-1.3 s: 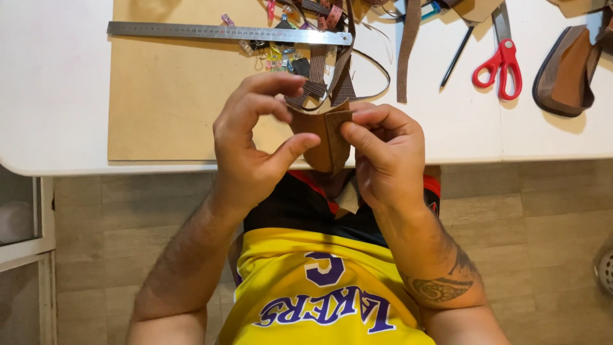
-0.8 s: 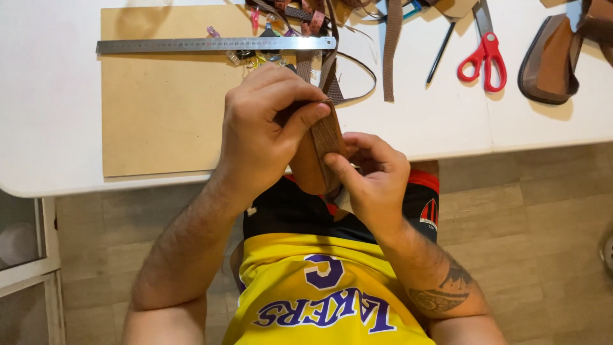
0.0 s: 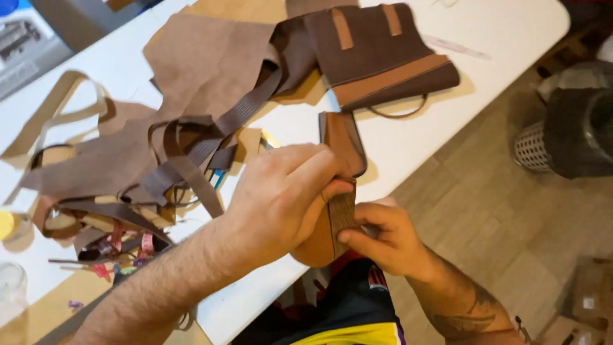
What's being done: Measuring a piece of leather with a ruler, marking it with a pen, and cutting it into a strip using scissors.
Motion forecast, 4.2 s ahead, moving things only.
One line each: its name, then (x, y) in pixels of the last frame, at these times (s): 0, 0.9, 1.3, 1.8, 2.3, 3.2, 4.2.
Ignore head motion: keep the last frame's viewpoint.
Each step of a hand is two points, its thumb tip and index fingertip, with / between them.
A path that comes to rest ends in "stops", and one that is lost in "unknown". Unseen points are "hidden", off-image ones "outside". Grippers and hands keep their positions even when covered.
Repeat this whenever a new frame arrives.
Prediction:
brown folded leather piece: (327, 227) outside outside hidden hidden hidden hidden
right hand: (340, 242)/(355, 245) outside outside outside outside outside outside

